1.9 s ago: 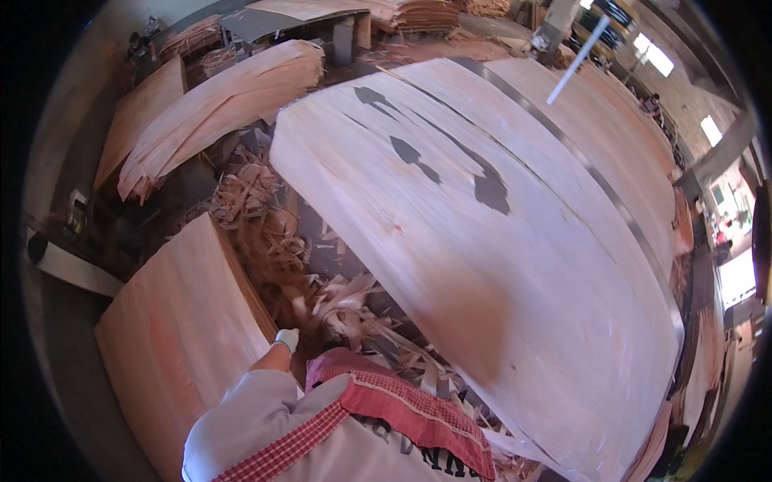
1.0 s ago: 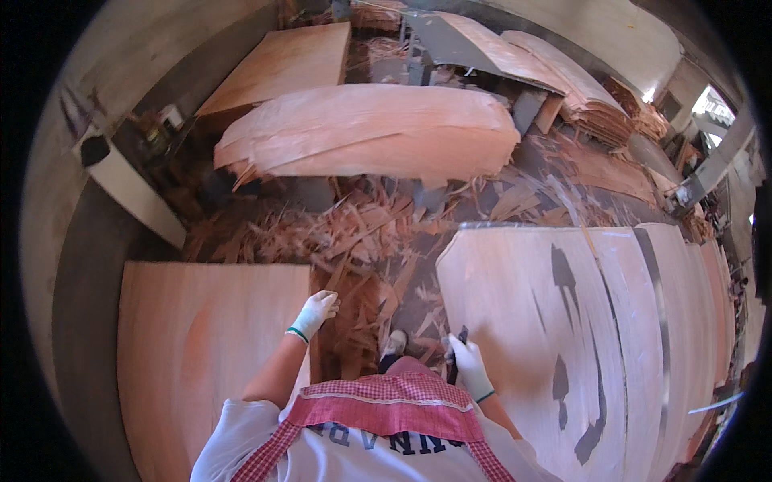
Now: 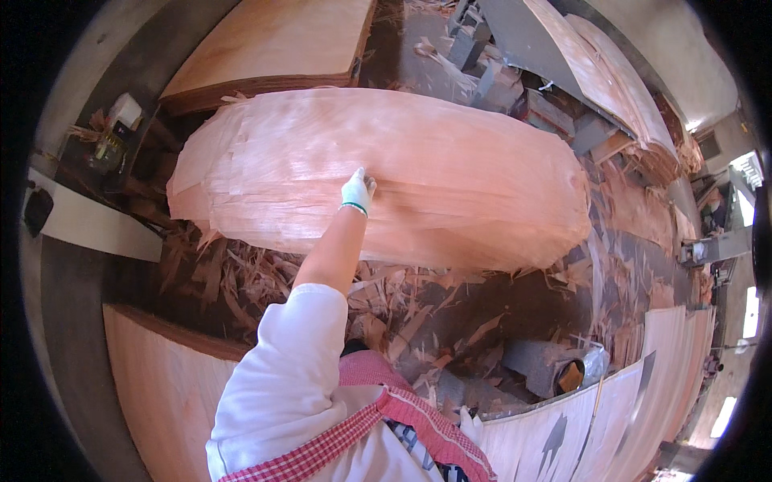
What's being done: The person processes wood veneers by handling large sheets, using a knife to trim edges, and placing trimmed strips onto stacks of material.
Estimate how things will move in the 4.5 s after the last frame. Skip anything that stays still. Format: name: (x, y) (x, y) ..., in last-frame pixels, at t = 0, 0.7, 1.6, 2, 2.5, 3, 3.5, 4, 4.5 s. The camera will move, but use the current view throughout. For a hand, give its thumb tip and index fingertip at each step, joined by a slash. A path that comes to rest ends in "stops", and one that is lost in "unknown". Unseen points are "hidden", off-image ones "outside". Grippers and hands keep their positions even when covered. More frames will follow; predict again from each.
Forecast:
black knife: (472, 422) (464, 378) (475, 278) (481, 256) (574, 286) outside outside outside outside
pink veneer sheet with a knot: (386, 147) (382, 150) (414, 160) (418, 185) (473, 253) outside outside outside outside
left hand: (361, 169)/(362, 171) (351, 175)/(354, 178) (291, 183)/(295, 191) (207, 179)/(208, 175) (242, 101)/(248, 76) (646, 345)/(654, 338) (571, 473)/(573, 465) (518, 468)/(516, 465) (513, 461)/(507, 461)
right hand: (465, 407)/(457, 410) (456, 374)/(450, 378) (469, 280)/(462, 288) (493, 225)/(486, 237) (565, 278)/(564, 278) outside outside outside outside

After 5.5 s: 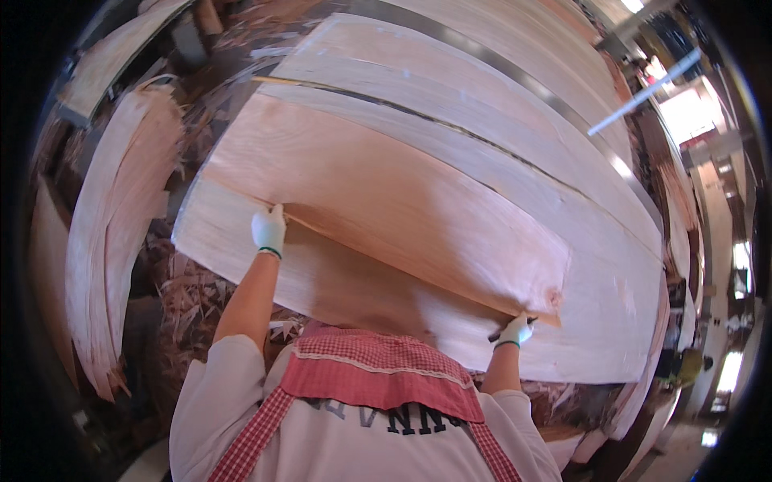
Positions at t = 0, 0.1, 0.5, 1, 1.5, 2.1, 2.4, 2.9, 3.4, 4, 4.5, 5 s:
black knife: (502, 334) (501, 335) (547, 311) (505, 332) (498, 327) (508, 325) (508, 323) (509, 298) (376, 246) (383, 242) (399, 240) (423, 198)
pink veneer sheet with a knot: (404, 205) (400, 203) (398, 207) (403, 207) (389, 204) (394, 190) (390, 185) stops
left hand: (282, 204)/(284, 214) (281, 204)/(283, 215) (279, 202)/(280, 213) (279, 201)/(280, 212) (278, 202)/(277, 213) (288, 201)/(285, 211) (284, 200)/(279, 210) (278, 199)/(276, 193) (322, 226)/(316, 209) (322, 226)/(318, 211) (316, 214)/(316, 212) (277, 106)/(274, 100)
right hand: (524, 315)/(529, 316) (522, 315)/(527, 315) (545, 303)/(552, 300) (531, 315)/(532, 315) (528, 303)/(528, 305) (532, 308)/(524, 311) (532, 306)/(522, 312) (520, 267)/(520, 262) (377, 250)/(386, 252) (383, 247)/(393, 246) (400, 246)/(408, 240) (412, 196)/(419, 202)

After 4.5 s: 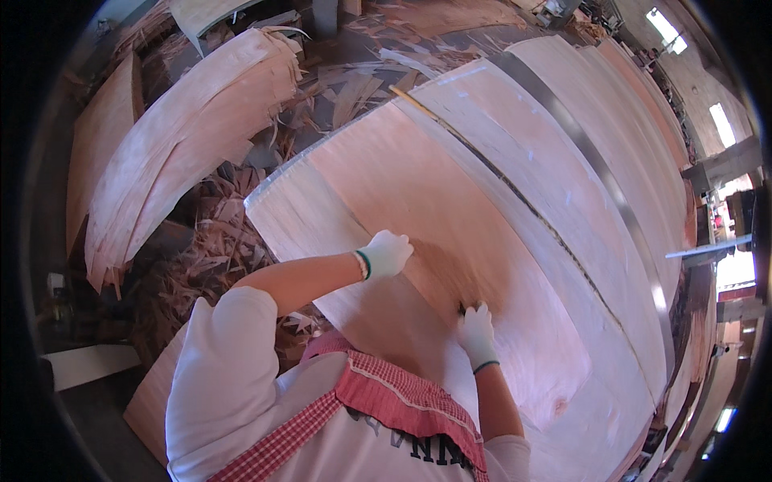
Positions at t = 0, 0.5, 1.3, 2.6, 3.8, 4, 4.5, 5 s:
black knife: (462, 310) (500, 282) (416, 129) (558, 315) (499, 298) (396, 219) (320, 158) (374, 236)
left hand: (402, 255)/(402, 252) (400, 124)/(399, 116) (392, 119)/(385, 106) (531, 287)/(541, 274) (315, 167)/(317, 159) (313, 159)/(319, 153) (317, 164)/(327, 158) (346, 169)/(348, 159)
right hand: (461, 316)/(470, 312) (493, 276)/(495, 282) (421, 136)/(426, 141) (560, 325)/(559, 325) (495, 308)/(502, 298) (396, 226)/(406, 230) (320, 164)/(329, 169) (374, 243)/(384, 250)

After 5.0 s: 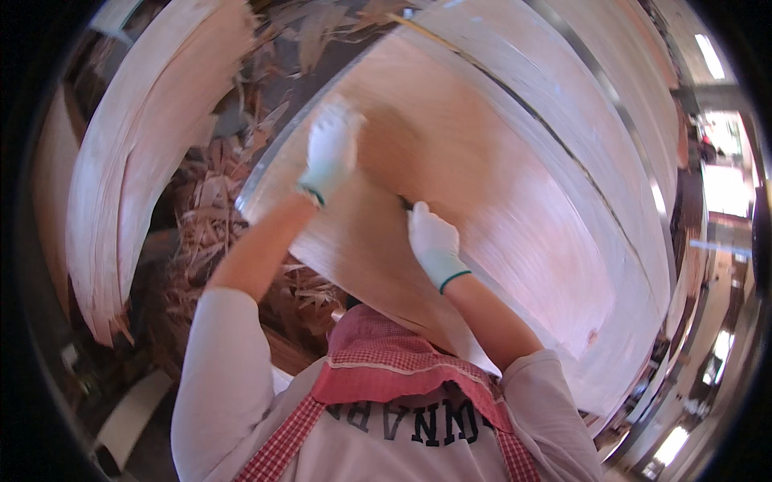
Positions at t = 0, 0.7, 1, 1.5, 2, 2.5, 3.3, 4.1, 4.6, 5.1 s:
black knife: (407, 204) (517, 286) (517, 293) (612, 326) (617, 334) (614, 285) (612, 278) (618, 386) (610, 438) (705, 318)
white paper tape strip: (699, 236) (699, 236) (699, 236) (699, 236) (699, 236) (699, 236) (699, 236) (699, 236) (743, 235) (702, 287)
long veneer offcut: hidden hidden hidden (555, 341) (573, 332) (544, 316) (538, 318) (563, 407) hidden hidden
left hand: (356, 129)/(356, 115) (481, 226)/(491, 206) (522, 262)/(535, 245) (513, 258)/(524, 241) (518, 260)/(528, 244) (521, 259)/(528, 245) (523, 257)/(531, 244) (542, 254)/(537, 247) (741, 234)/(739, 215) (674, 310)/(667, 306)
right hand: (410, 214)/(422, 218) (515, 295)/(517, 292) (531, 309)/(531, 305) (606, 326)/(609, 323) (613, 337)/(613, 329) (609, 292)/(610, 287) (610, 285)/(613, 279) (537, 465)/(532, 469) (616, 431)/(613, 431) (716, 309)/(711, 295)

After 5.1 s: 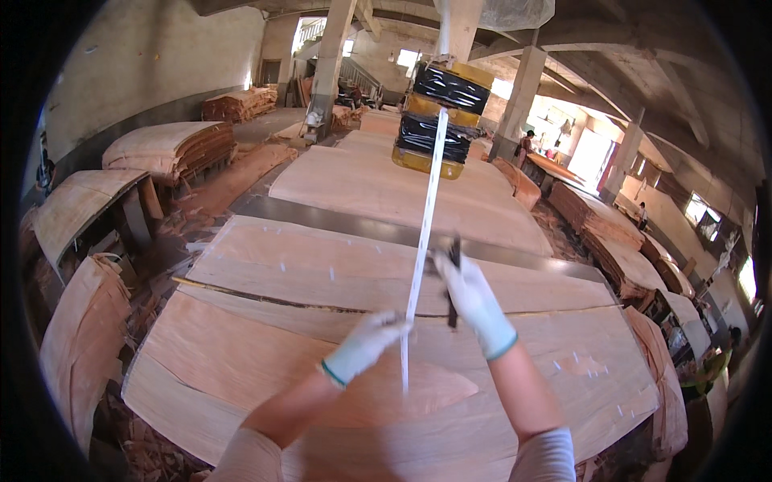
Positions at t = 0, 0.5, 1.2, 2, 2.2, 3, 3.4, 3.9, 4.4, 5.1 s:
black knife: (455, 280) (466, 292) (547, 385) (501, 416) (463, 426) (478, 356) (473, 367) (456, 397) (361, 462) hidden
white paper tape strip: (419, 271) (436, 316) (502, 432) outside (438, 460) (417, 443) hidden hidden hidden outside
thin veneer sliver: hidden hidden hidden hidden hidden hidden (199, 388) (199, 388) (198, 379) (212, 368)
left hand: (410, 323)/(412, 329) (397, 271)/(420, 274) (537, 322)/(540, 320) (464, 376)/(464, 370) (443, 394)/(446, 384) (421, 365)/(421, 360) (233, 457)/(236, 456) (198, 404)/(197, 397) (166, 363)/(168, 362) (169, 367)/(171, 364)
right hand: (438, 259)/(433, 260) (457, 260)/(451, 267) (549, 361)/(539, 367) (492, 406)/(490, 411) (456, 413)/(453, 420) (466, 345)/(466, 342) (554, 339)/(563, 342) (440, 379)/(454, 381) (344, 436)/(377, 436) unknown

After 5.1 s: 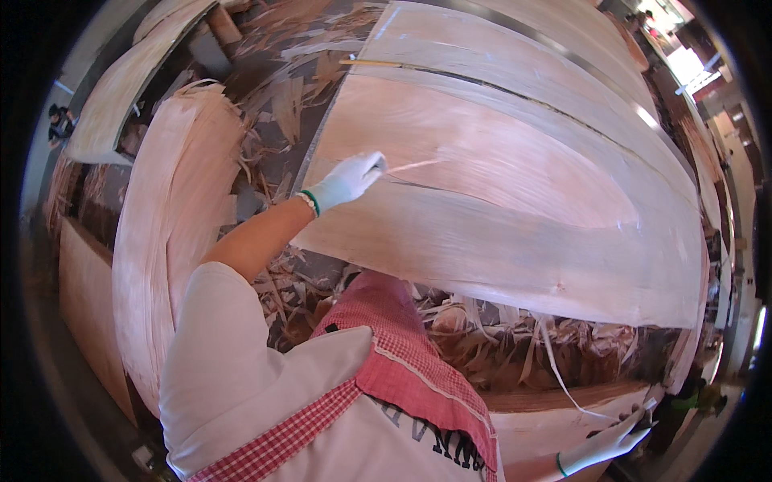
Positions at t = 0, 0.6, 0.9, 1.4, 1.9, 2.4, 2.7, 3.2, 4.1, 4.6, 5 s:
black knife: (639, 423) (448, 225) (444, 195) (484, 240) (550, 427) (429, 106) (472, 133) (473, 138) (506, 133) (504, 151) (531, 163)
white paper tape strip: (560, 380) (425, 253) (426, 252) (469, 276) (489, 390) (443, 232) (403, 128) (388, 137) (435, 169) (444, 175) (464, 192)
thin veneer sliver: hidden hidden hidden hidden hidden (469, 104) (469, 104) (487, 113) (427, 57) stops
left hand: (379, 172)/(380, 167) (408, 187)/(408, 184) (410, 184)/(409, 180) (419, 211)/(427, 196) (415, 94)/(412, 89) (430, 92)/(430, 83) (428, 86)/(425, 83) (447, 101)/(453, 98) (486, 107)/(499, 91) (492, 122)/(504, 113) (523, 136)/(532, 129)
right hand: (643, 411)/(644, 407) (436, 218)/(436, 228) (429, 190)/(437, 204) (476, 224)/(474, 228) (557, 411)/(549, 411) (406, 107)/(406, 107) (463, 122)/(461, 126) (464, 119)/(463, 133) (499, 113)/(498, 122) (500, 134)/(499, 140) (529, 144)/(529, 152)

